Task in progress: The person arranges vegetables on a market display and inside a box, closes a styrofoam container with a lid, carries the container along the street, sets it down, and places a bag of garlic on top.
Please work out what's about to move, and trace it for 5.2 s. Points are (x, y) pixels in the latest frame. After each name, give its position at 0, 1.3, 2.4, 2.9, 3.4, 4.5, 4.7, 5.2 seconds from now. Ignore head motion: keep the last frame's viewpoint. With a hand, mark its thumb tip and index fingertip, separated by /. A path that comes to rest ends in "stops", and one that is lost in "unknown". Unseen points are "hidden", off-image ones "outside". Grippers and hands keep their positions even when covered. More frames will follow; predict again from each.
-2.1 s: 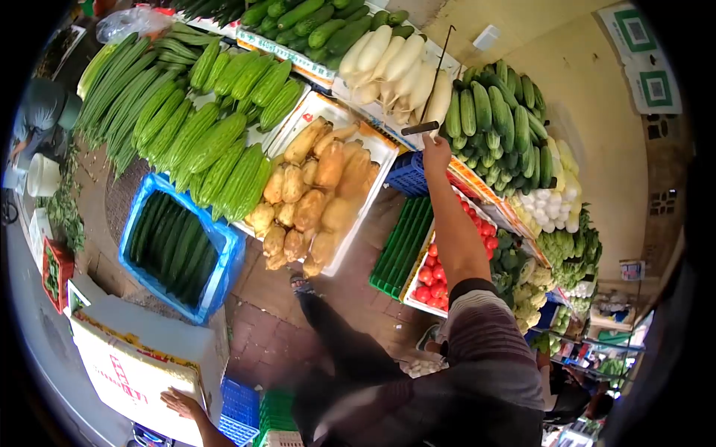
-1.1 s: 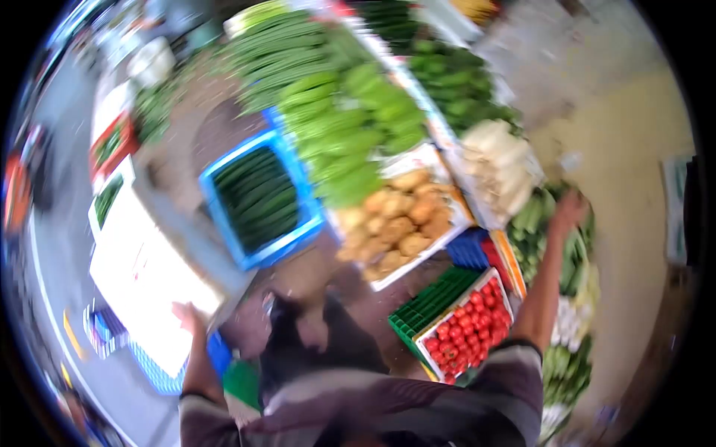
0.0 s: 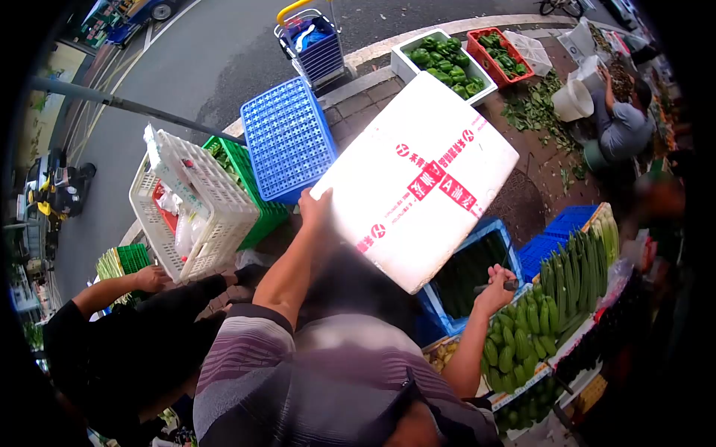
metal pulling hook with black T-handle: (500, 282) (519, 235) (540, 219) (565, 180) (564, 146) (566, 133) (567, 130) (559, 115)
white lidded styrofoam box with red tape: (416, 181) (450, 150) (447, 145) (456, 138) (455, 135) (467, 138) stops
left hand: (331, 192)/(312, 191) (372, 116)/(356, 112) (383, 147)/(372, 160) (436, 133)/(411, 127) (462, 128)/(439, 119) (571, 127)/(563, 127) (570, 123)/(563, 122) (569, 119)/(560, 116)
right hand: (503, 270)/(502, 271) (519, 231)/(520, 234) (549, 219)/(551, 220) (561, 173)/(561, 174) (574, 144)/(573, 143) (572, 140)/(566, 136) (574, 137)/(569, 135) (565, 125)/(558, 122)

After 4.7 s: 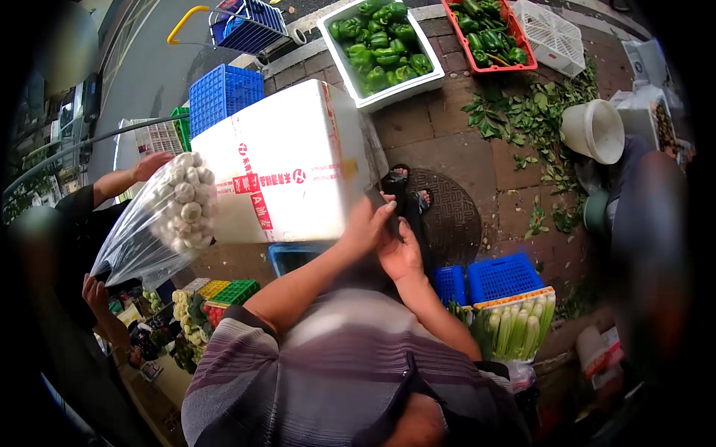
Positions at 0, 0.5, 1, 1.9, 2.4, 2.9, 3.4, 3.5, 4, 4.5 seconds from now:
metal pulling hook with black T-handle: (383, 212) (352, 191) (421, 173) (416, 219) (473, 261) (516, 296) (557, 309) (561, 311) (580, 335) (594, 347)
white lidded styrofoam box with red tape: (280, 165) (280, 165) (280, 165) (280, 165) (329, 208) (381, 205) (435, 213) (446, 218) (504, 240) (536, 268)
clear plastic bag of garlic: (173, 210) (173, 210) (173, 210) (214, 254) (254, 282) (338, 281) (408, 279) (426, 281) (501, 299) (542, 315)
whitish slotted plastic crate: hidden hidden hidden hidden hidden (474, 315) (526, 324) (532, 326) (556, 347) (561, 356)
left hand: (389, 205)/(389, 196) (349, 209)/(353, 193) (335, 237)/(335, 231) (443, 209)/(430, 204) (496, 254)/(482, 249) (553, 286)/(545, 276) (589, 304)/(583, 289) (594, 306)/(588, 292) (602, 335)/(596, 322) (599, 353)/(595, 342)
right hand: (403, 225)/(400, 217) (354, 212)/(357, 198) (411, 182)/(412, 168) (254, 211)/(224, 206) (289, 255)/(265, 241) (362, 260)/(325, 240) (429, 265)/(394, 243) (447, 267)/(417, 246) (511, 286)/(499, 268) (550, 306)/(553, 289)

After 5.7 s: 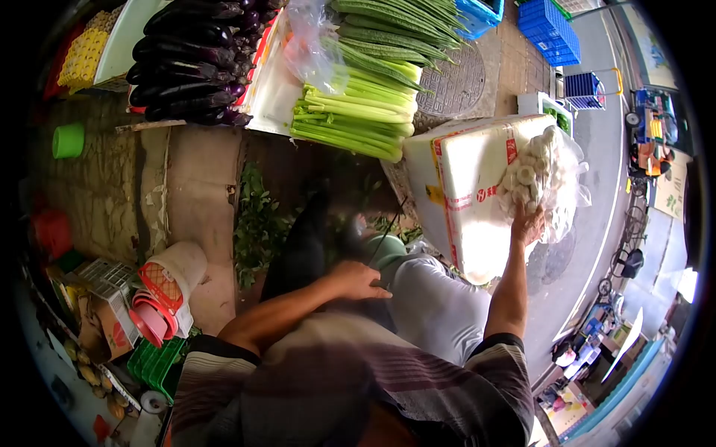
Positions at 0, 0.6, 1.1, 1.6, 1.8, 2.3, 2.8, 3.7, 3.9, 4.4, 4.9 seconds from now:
metal pulling hook with black T-handle: (379, 246) (382, 266) (386, 306) (349, 310) (322, 306) (324, 318) (321, 304) (247, 326) (224, 329) (198, 318) (135, 296)
white lidded styrofoam box with red tape: (475, 190) (476, 204) (479, 217) (453, 218) (436, 221) (426, 234) (428, 238) (348, 270) (319, 289) (273, 282) (209, 266)
clear plastic bag of garlic: (543, 182) (542, 192) (543, 204) (529, 216) (519, 223) (518, 223) (516, 225) (461, 265) (438, 278) (403, 289) (357, 309)
whitish slotted plastic crate: (398, 182) (403, 191) (411, 203) (382, 204) (363, 201) (354, 224) (353, 228) (269, 249) (239, 261) (209, 249) (158, 206)
left hand: (387, 298)/(371, 285) (392, 309)/(376, 297) (396, 326)/(384, 313) (355, 324)/(345, 310) (326, 320)/(321, 305) (329, 331)/(318, 319) (326, 336)/(316, 322) (248, 351)/(244, 334) (226, 354)/(227, 337) (198, 343)/(200, 326) (131, 317)/(138, 298)
right hand: (520, 200)/(540, 205) (517, 210)/(539, 215) (515, 229)/(536, 230) (497, 241)/(520, 245) (487, 247)/(511, 252) (486, 244)/(509, 248) (488, 243)/(512, 248) (423, 278)/(456, 286) (396, 295)/(433, 303) (359, 309)/(394, 321) (304, 312)/(343, 334)

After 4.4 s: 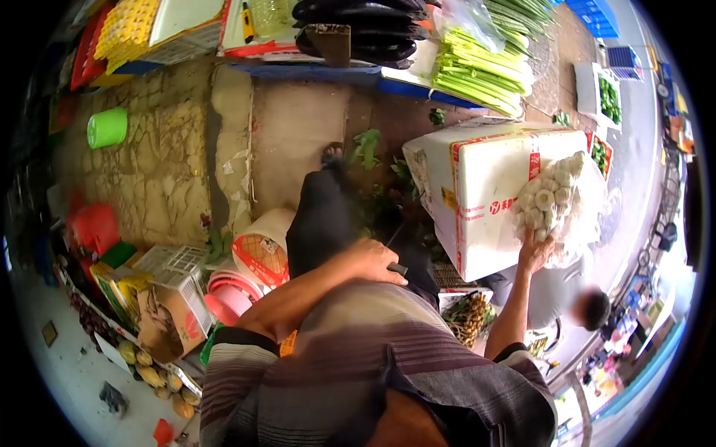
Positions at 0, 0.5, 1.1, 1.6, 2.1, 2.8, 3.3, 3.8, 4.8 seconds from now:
metal pulling hook with black T-handle: (393, 257) (321, 238) (295, 268) (221, 249) (152, 245) (113, 203) hidden hidden (90, 169)
white lidded styrofoam box with red tape: (487, 199) (477, 174) (438, 202) (432, 196) (360, 170) (307, 150) (281, 151) (270, 193) (149, 145)
clear plastic bag of garlic: (559, 205) (552, 213) (530, 219) (544, 224) (506, 217) (491, 229) (473, 237) (467, 241) (353, 225)
whitish slotted plastic crate: (416, 173) (380, 117) (326, 156) (298, 144) hidden hidden hidden hidden hidden
left hand: (401, 285)/(388, 270) (322, 266)/(316, 244) (286, 296)/(289, 262) (206, 292)/(220, 261) (146, 268)/(155, 242) (105, 217)/(114, 200) (96, 234)/(103, 216) (102, 247)/(111, 228) (76, 209)/(86, 195)
right hand: (528, 227)/(550, 236) (515, 221)/(537, 240) (485, 230)/(514, 246) (505, 242)/(530, 260) (447, 218)/(483, 244) (420, 221)/(446, 239) (401, 221)/(430, 237) (385, 235)/(412, 248) (244, 205)/(289, 235)

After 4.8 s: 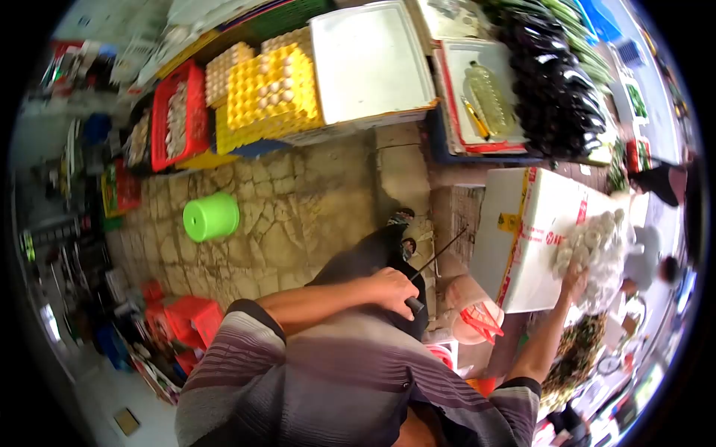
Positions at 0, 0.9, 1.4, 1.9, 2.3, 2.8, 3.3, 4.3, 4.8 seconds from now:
white lidded styrofoam box with red tape: (539, 238) (491, 252) (481, 284) (474, 274) (486, 307) (460, 297) (413, 282) (352, 316) (302, 306)
clear plastic bag of garlic: (595, 255) (556, 275) (534, 281) (529, 291) (531, 288) (524, 284) (508, 285) (448, 298) (378, 310)
left hand: (408, 318)/(407, 300) (329, 313)/(334, 290) (312, 324)/(308, 305) (314, 322)/(315, 298) (319, 339)/(314, 321) (293, 324)/(295, 303) (258, 306)/(263, 291) (226, 311)/(226, 296) (208, 314)/(213, 298)
right hand: (573, 259)/(586, 266) (517, 277)/(528, 285) (476, 302)/(492, 303) (572, 330)/(590, 325) (504, 303)/(522, 308) (499, 305)/(506, 307) (474, 311)/(474, 313) (391, 329)/(395, 329) (314, 324)/(316, 324)

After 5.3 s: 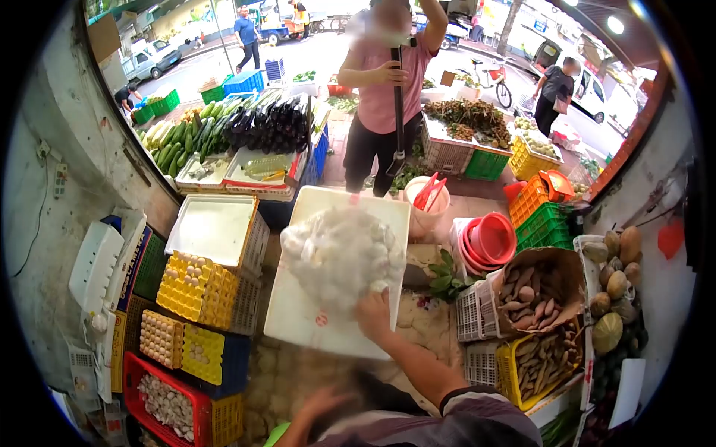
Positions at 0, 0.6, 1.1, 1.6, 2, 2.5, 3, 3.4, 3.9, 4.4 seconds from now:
white lidded styrofoam box with red tape: (338, 274) (322, 324) (322, 350) (311, 367) (304, 391) (321, 369) (302, 392) (293, 407) (290, 415) (288, 402)
clear plastic bag of garlic: (342, 257) (335, 298) (337, 309) (334, 318) (322, 342) (324, 349) (319, 350) (321, 348) stops
whitish slotted plastic crate: hidden hidden hidden hidden hidden hidden hidden hidden outside (252, 437)
left hand: (353, 397)/(342, 393) (339, 443)/(334, 438) outside outside outside outside outside outside outside outside
right hand: (358, 308)/(361, 308) (354, 351)/(360, 349) (353, 366)/(359, 364) (348, 375)/(354, 375) (336, 405)/(341, 404) (391, 275)/(393, 249) (332, 337)/(336, 314) (337, 372)/(341, 351) (349, 367)/(344, 351) (348, 371)/(344, 357)

